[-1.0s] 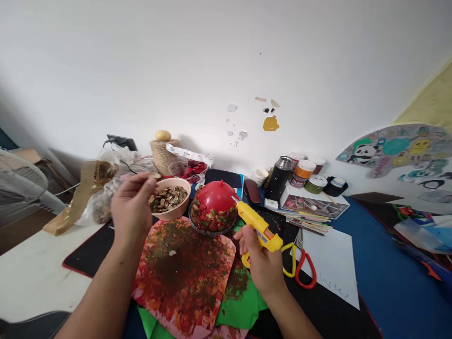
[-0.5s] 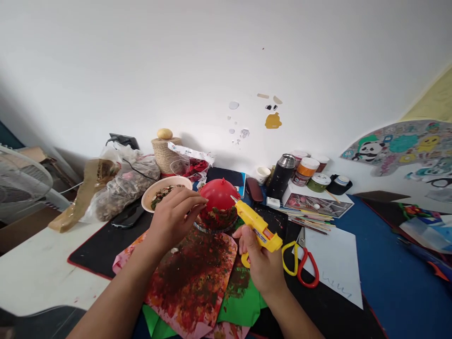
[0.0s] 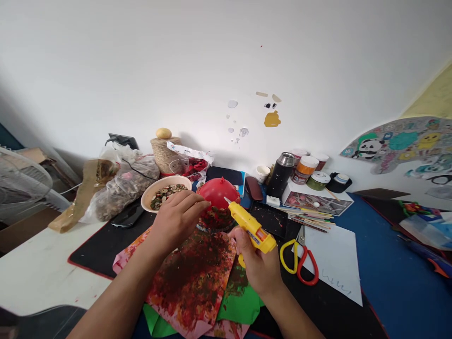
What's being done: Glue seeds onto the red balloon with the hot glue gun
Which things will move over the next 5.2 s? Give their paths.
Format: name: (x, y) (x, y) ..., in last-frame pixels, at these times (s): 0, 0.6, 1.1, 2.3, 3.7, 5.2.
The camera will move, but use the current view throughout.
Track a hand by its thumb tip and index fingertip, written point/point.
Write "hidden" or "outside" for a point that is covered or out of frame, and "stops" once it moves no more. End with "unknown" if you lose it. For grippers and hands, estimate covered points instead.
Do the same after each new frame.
yellow hot glue gun: (251, 226) (242, 230) (240, 231) (241, 232) (246, 229) (256, 222)
small pale seed shell: (175, 250) (175, 250) (175, 250) (175, 250) (175, 250) (233, 221)
left hand: (202, 207)/(210, 206) (205, 208)/(214, 208) (207, 205)/(213, 202) (207, 205)/(207, 208) (175, 241)/(180, 243) (236, 223)/(228, 220)
right hand: (237, 229)/(228, 237) (228, 232)/(225, 246) (226, 234)/(223, 245) (227, 234)/(223, 244) (231, 232)/(227, 236) (236, 222)/(235, 225)

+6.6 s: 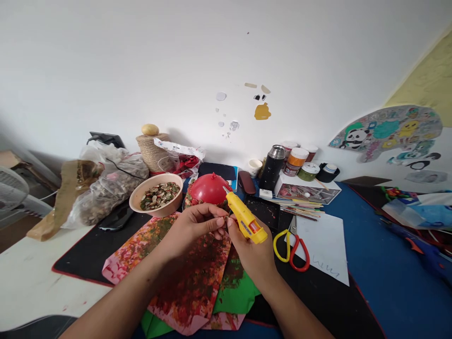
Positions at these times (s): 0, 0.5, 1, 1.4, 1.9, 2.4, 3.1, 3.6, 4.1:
yellow hot glue gun: (245, 218) (245, 217) (246, 216) (252, 214) (254, 214) (252, 215) (248, 218) (249, 219) (242, 222)
small pale seed shell: (227, 217) (227, 216) (228, 216) (228, 217) (229, 217) (181, 188) hidden hidden hidden
left hand: (227, 222)/(227, 219) (226, 220)/(228, 218) (226, 219)/(228, 218) (227, 217)/(227, 216) (226, 216)/(224, 216) (181, 187)/(179, 188) (164, 187)/(167, 189) (165, 184)/(163, 189) (159, 187)/(165, 184)
right hand: (230, 218)/(227, 222) (230, 219)/(226, 221) (229, 219)/(227, 221) (231, 217)/(231, 220) (231, 214)/(231, 220) (231, 217)/(230, 224) (230, 219)/(226, 225) (231, 221)/(227, 227) (220, 225)/(222, 231)

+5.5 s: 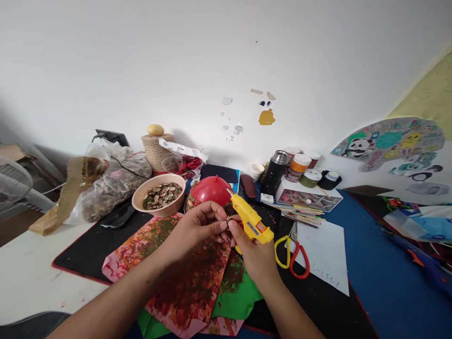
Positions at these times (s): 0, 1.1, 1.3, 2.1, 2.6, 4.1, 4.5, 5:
yellow hot glue gun: (251, 219) (251, 221) (249, 222) (241, 229) stops
small seed shell: (227, 220) (209, 201) (202, 197) (207, 202) stops
left hand: (231, 224)/(224, 222) (208, 204)/(209, 198) (203, 201)/(200, 197) (209, 205)/(208, 200) stops
right hand: (228, 219)/(227, 222) (235, 220)/(225, 226) (236, 225)/(222, 232) (227, 231)/(217, 244) (226, 233)/(221, 248) (226, 230)/(225, 250) stops

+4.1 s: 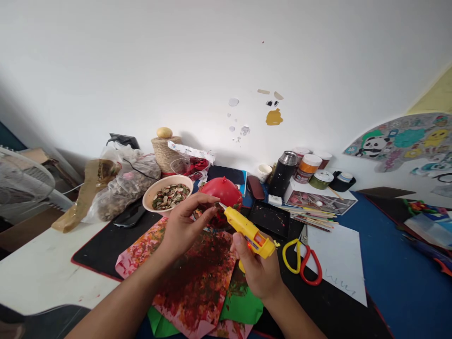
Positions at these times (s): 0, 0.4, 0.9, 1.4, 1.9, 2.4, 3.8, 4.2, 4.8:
small seed shell: (217, 204) (216, 204) (215, 203) (214, 202) (213, 202) (213, 203) (213, 202) (213, 202) (201, 193)
left hand: (216, 207)/(218, 202) (216, 207)/(217, 201) (215, 206)/(216, 200) (215, 205)/(214, 199) (214, 205)/(212, 199) (213, 206)/(209, 201) (215, 205)/(211, 200) (216, 205)/(211, 200) (203, 196)/(199, 192)
right hand: (235, 232)/(233, 252) (234, 232)/(234, 253) (234, 232)/(235, 254) (233, 233)/(234, 253) (233, 232)/(234, 253) (232, 233)/(233, 254) (232, 233)/(232, 252) (231, 232)/(231, 251) (239, 228)/(230, 239)

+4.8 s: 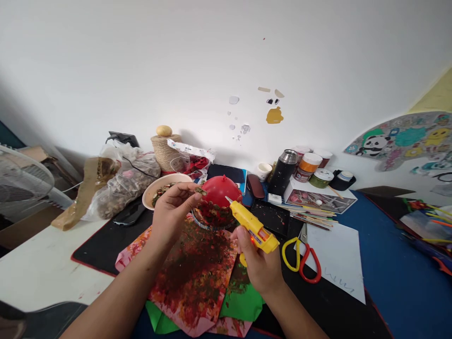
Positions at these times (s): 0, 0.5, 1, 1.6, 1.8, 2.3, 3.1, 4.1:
yellow hot glue gun: (253, 226) (277, 216) (288, 212) (284, 212) (282, 212) (279, 213) (273, 217) (271, 217)
small seed shell: (201, 191) (139, 170) (182, 174) (224, 194) (231, 199) hidden hidden hidden
left hand: (203, 194)/(198, 190) (146, 172)/(134, 170) (183, 176)/(176, 171) (221, 195)/(225, 195) (228, 198)/(231, 197) (234, 203)/(234, 204) (233, 203)/(235, 202) (231, 206)/(233, 205)
right hand: (239, 227)/(230, 237) (265, 212)/(250, 225) (278, 205)/(261, 219) (274, 207)/(255, 217) (273, 206)/(255, 217) (268, 209)/(248, 218) (262, 212)/(243, 219) (260, 214)/(241, 221)

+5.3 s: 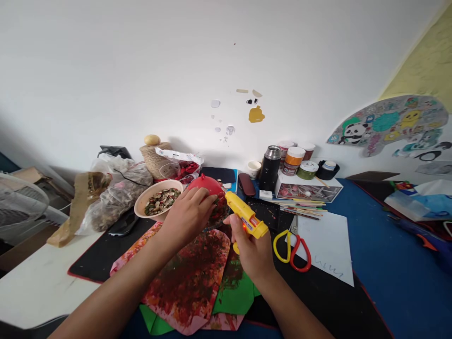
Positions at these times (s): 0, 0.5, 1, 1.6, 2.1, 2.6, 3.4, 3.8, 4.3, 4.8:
yellow hot glue gun: (246, 215) (243, 218) (246, 218) (243, 221) (241, 229) (240, 233) (246, 222) (251, 216) (247, 214) (244, 215)
small seed shell: hidden hidden hidden hidden hidden hidden (205, 209) (230, 217) (225, 218) (222, 217)
left hand: (214, 204)/(215, 200) (211, 204)/(214, 200) (189, 202)/(182, 209) outside (158, 199)/(159, 199) (162, 204)/(153, 208) (204, 205)/(199, 208) (229, 218)/(223, 218) (224, 218)/(225, 214) (220, 219)/(223, 212)
right hand: (232, 214)/(223, 222) (229, 218)/(222, 225) (230, 219)/(223, 225) (227, 223)/(220, 227) (225, 229)/(219, 233) (223, 231)/(216, 237) (229, 222)/(222, 228) (233, 215)/(228, 221) (228, 215)/(226, 223) (228, 215)/(227, 231)

